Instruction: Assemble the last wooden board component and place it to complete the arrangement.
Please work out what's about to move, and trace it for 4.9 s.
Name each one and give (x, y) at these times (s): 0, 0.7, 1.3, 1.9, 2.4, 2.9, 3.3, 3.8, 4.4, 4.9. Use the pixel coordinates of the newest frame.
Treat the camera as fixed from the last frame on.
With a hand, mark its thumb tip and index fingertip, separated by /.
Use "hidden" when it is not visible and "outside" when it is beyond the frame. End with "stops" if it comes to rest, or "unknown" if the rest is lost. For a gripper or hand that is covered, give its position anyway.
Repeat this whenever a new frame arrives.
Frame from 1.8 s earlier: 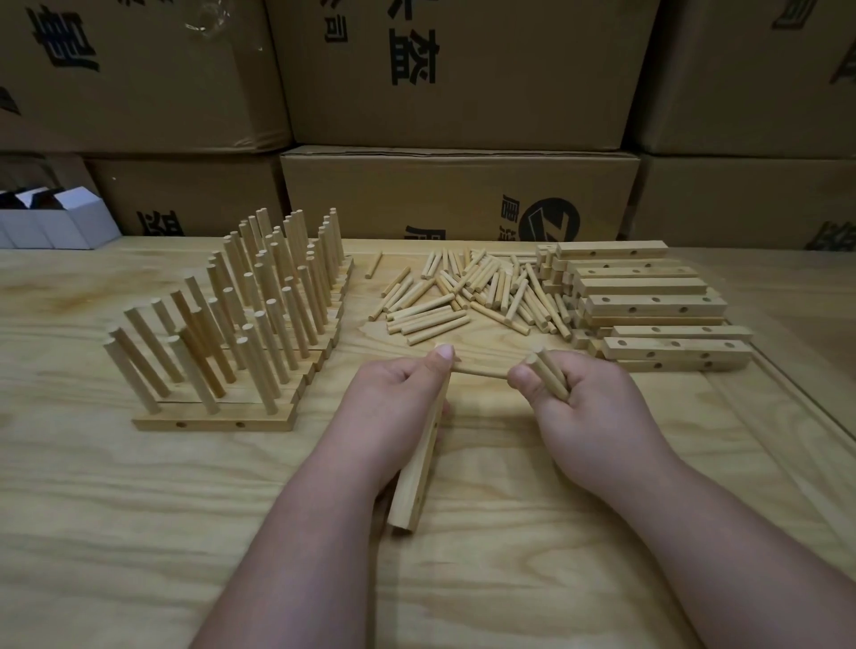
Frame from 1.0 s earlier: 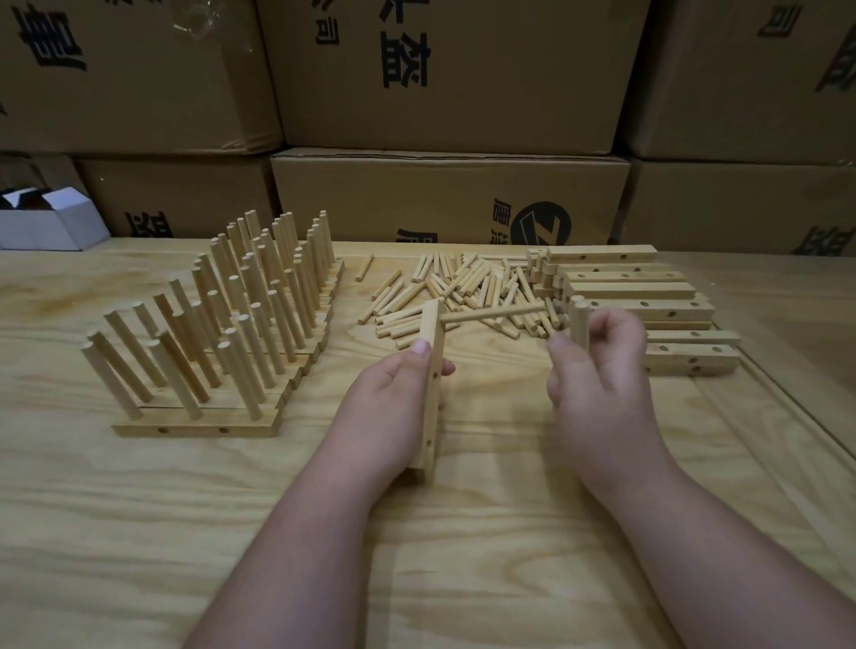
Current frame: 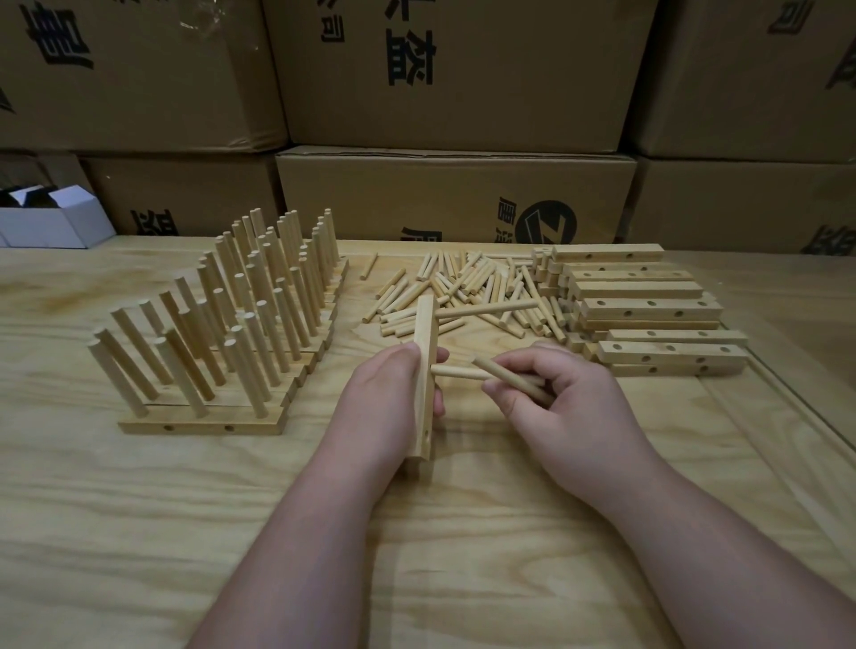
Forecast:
wooden bar with holes: (424, 376) (431, 379) (430, 379) (425, 382) (444, 348) (422, 343) (411, 338) (414, 340) (424, 340) (422, 338)
wooden dowel: (487, 309) (497, 319) (495, 317) (490, 320) (514, 291) (476, 274) (458, 265) (470, 278) (486, 292) (482, 286)
wooden dowel: (481, 375) (481, 380) (481, 376) (483, 376) (502, 346) (481, 324) (468, 313) (473, 328) (485, 343) (482, 338)
wooden dowel: (514, 380) (518, 372) (523, 368) (530, 367) (556, 353) (475, 394) (479, 386) (476, 394) stops
left hand: (406, 343)/(454, 350) (419, 340)/(451, 368) (419, 335)/(452, 363) (414, 336)/(450, 365) (418, 334)/(461, 369) (396, 326)/(443, 365) (381, 323)/(432, 357) (387, 326)/(430, 366) (401, 331)/(434, 371) (397, 328)/(432, 367)
right hand: (482, 385)/(483, 373) (491, 380)/(492, 394) (486, 376)/(487, 374) (499, 376)/(499, 388) (517, 342)/(521, 336) (467, 397)/(470, 401) (477, 393)/(476, 384) (470, 398)/(465, 388) (478, 389)/(475, 406) (460, 409)/(453, 397)

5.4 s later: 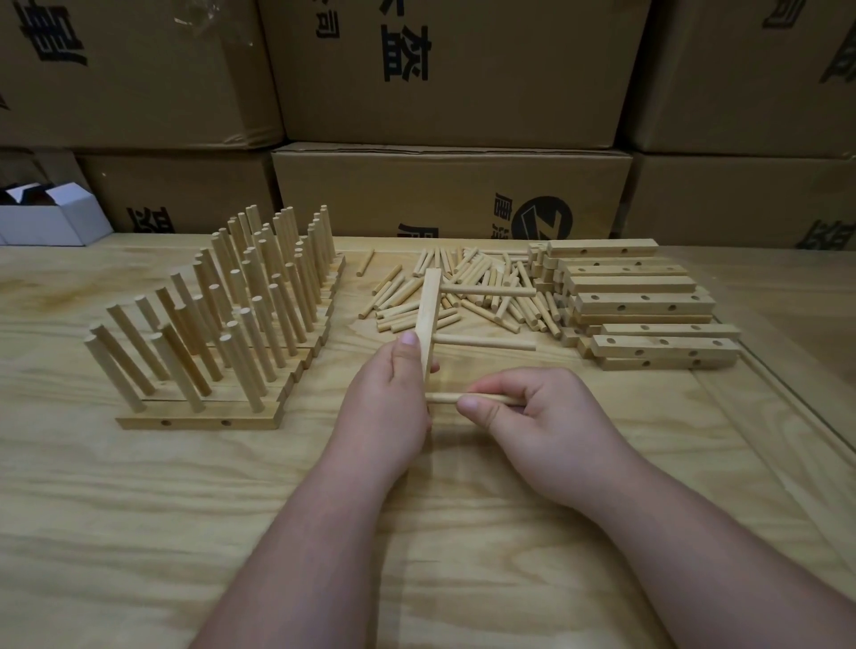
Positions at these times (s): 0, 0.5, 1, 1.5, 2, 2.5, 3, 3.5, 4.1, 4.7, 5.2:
wooden bar with holes: (424, 336) (424, 324) (410, 306) (458, 335) (433, 366) (435, 405) (359, 458) (176, 439) (199, 427) (225, 378) (217, 377)
wooden dowel: (488, 289) (488, 271) (445, 219) (458, 287) (384, 287) (379, 332) (291, 400) (96, 386) (124, 377) (162, 331) (154, 333)
wooden dowel: (486, 343) (485, 332) (467, 283) (480, 286) (428, 302) (431, 345) (354, 406) (158, 392) (186, 377) (216, 332) (207, 333)
wooden dowel: (476, 399) (478, 394) (491, 339) (525, 269) (488, 315) (494, 354) (428, 412) (226, 394) (254, 378) (272, 333) (265, 332)
left hand: (399, 327)/(432, 366) (402, 322)/(435, 354) (417, 315)/(428, 318) (461, 349)/(443, 312) (419, 374)/(418, 349) (418, 407)/(416, 384) (412, 525)/(388, 438) (208, 488)/(203, 422) (251, 471)/(243, 410) (269, 408)/(259, 362) (305, 427)/(250, 390)
right hand: (455, 400)/(460, 412) (455, 387)/(460, 397) (513, 334)/(518, 329) (581, 301)/(515, 343) (475, 384)/(486, 368) (475, 411)/(487, 402) (420, 478)/(421, 435) (432, 445)/(447, 453) (450, 437)/(459, 442) (450, 427)/(463, 440) (476, 420)/(483, 423)

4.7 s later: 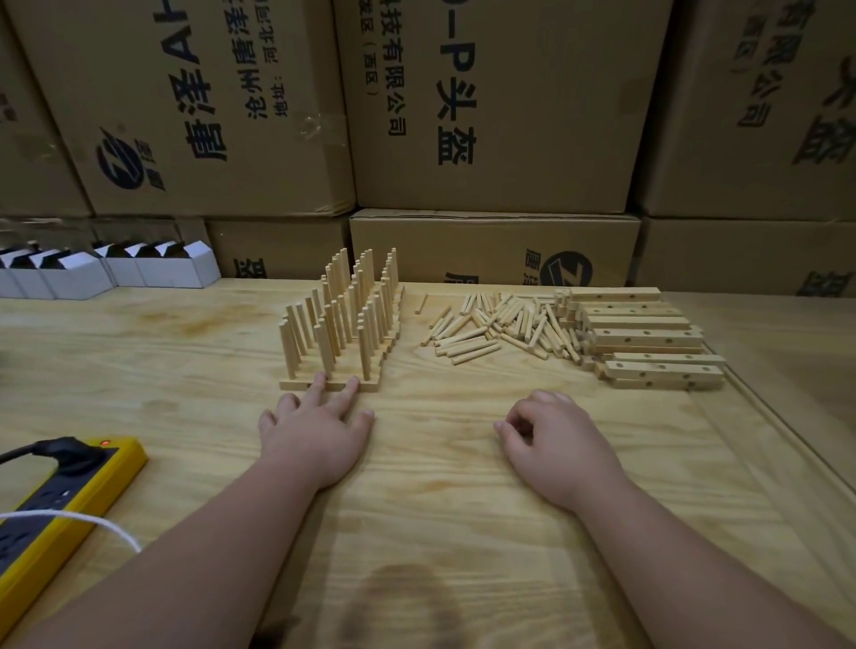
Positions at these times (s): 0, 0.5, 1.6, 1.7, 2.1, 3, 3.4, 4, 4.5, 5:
wooden bar with holes: (663, 371) (663, 371) (660, 371) (659, 373) (617, 397) (531, 394) (503, 397) (474, 383) stops
wooden bar with holes: hidden hidden hidden hidden hidden (630, 389) (630, 389) (633, 377) (651, 377) (651, 377)
left hand: (368, 404)/(355, 374) (394, 418)/(350, 393) (391, 404)/(358, 391) (392, 405)/(358, 393) (386, 408)/(359, 404) (520, 393)/(500, 374) (463, 370)/(459, 368) (435, 365)/(441, 364) (437, 365)/(444, 365) (444, 364)/(449, 364)
right hand: (498, 420)/(507, 432) (516, 417)/(521, 421) (644, 391)/(652, 358) (642, 392)/(647, 361) (613, 411)/(614, 378) (533, 415)/(535, 387) (558, 394)/(564, 365) (615, 397)/(625, 387) (580, 403)/(577, 377) (531, 323)/(543, 337)

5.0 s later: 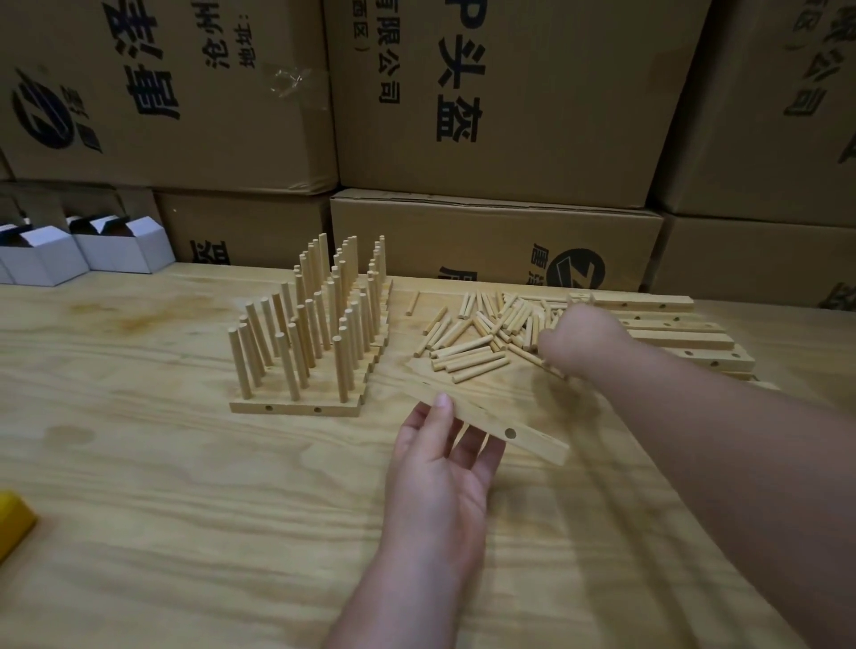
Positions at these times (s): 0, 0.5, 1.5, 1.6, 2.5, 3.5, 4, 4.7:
wooden bar with holes: (490, 422) (493, 424) (493, 436) (495, 440) (498, 448) (515, 482) (524, 491) (478, 450)
wooden dowel: hidden hidden (611, 408) (620, 427) (611, 411) (584, 413) (595, 415) (497, 351)
wooden dowel: hidden hidden (622, 405) (631, 420) (620, 411) (605, 388) (609, 376) (552, 437)
wooden dowel: hidden hidden (650, 430) (666, 450) (569, 467) stops
wooden dowel: hidden hidden (635, 401) (650, 417) hidden hidden hidden hidden
left hand: (453, 397)/(454, 390) (457, 400)/(455, 391) (463, 401)/(466, 391) (465, 401)/(468, 393) (482, 405)/(480, 395) (510, 405)/(530, 426) (542, 427)/(548, 426) (471, 403)/(494, 384)
right hand: (549, 335)/(562, 352) (552, 355)/(564, 347) (606, 402)/(597, 406) (616, 415)/(610, 436) (591, 407)/(578, 400) (564, 410)/(568, 398) (579, 391)/(582, 401) (547, 433)/(547, 437)

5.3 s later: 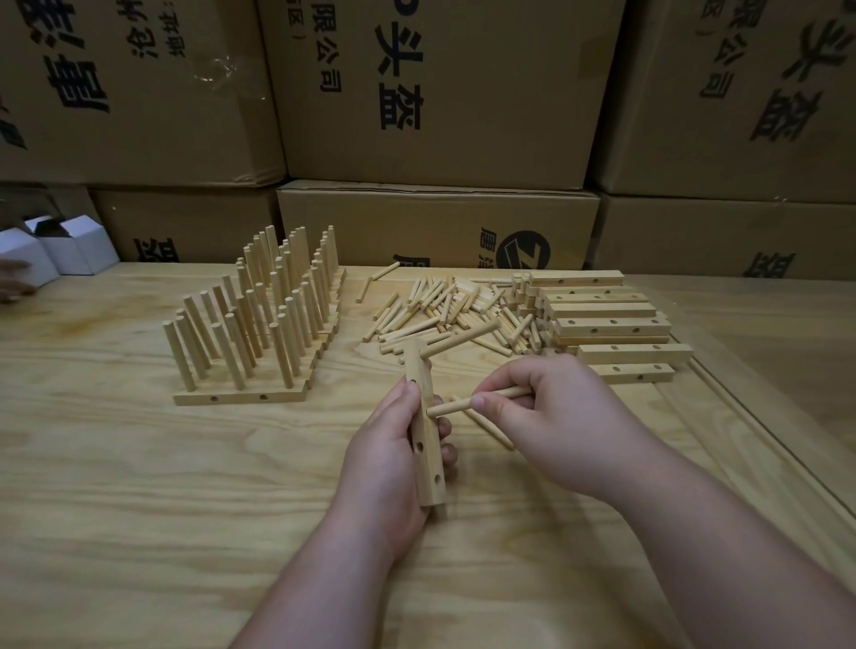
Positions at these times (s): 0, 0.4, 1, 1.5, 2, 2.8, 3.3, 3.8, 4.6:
wooden bar with holes: (424, 423) (424, 424) (398, 417) (372, 412) (374, 412) (401, 403) (395, 365) hidden hidden
wooden dowel: (461, 339) (463, 344) (417, 332) (373, 324) (378, 324) (389, 316) (350, 285) hidden hidden
wooden dowel: (479, 400) (472, 404) (440, 383) (404, 365) (407, 368) (431, 355) (411, 307) hidden hidden
wooden dowel: (487, 427) (487, 427) (487, 427) (450, 426) (451, 431) (476, 397) (466, 329) hidden hidden
left hand: (418, 381)/(434, 367) (418, 385)/(433, 375) (386, 380)/(399, 371) (348, 375)/(363, 379) (352, 377)/(358, 374) (385, 380)/(377, 353) (406, 384)/(413, 367) unknown
right hand: (470, 395)/(475, 408) (463, 391)/(474, 410) (504, 358)/(491, 384) (471, 426)/(467, 428) (456, 432)/(452, 423) (474, 391)/(497, 364) (452, 390)/(455, 385) unknown

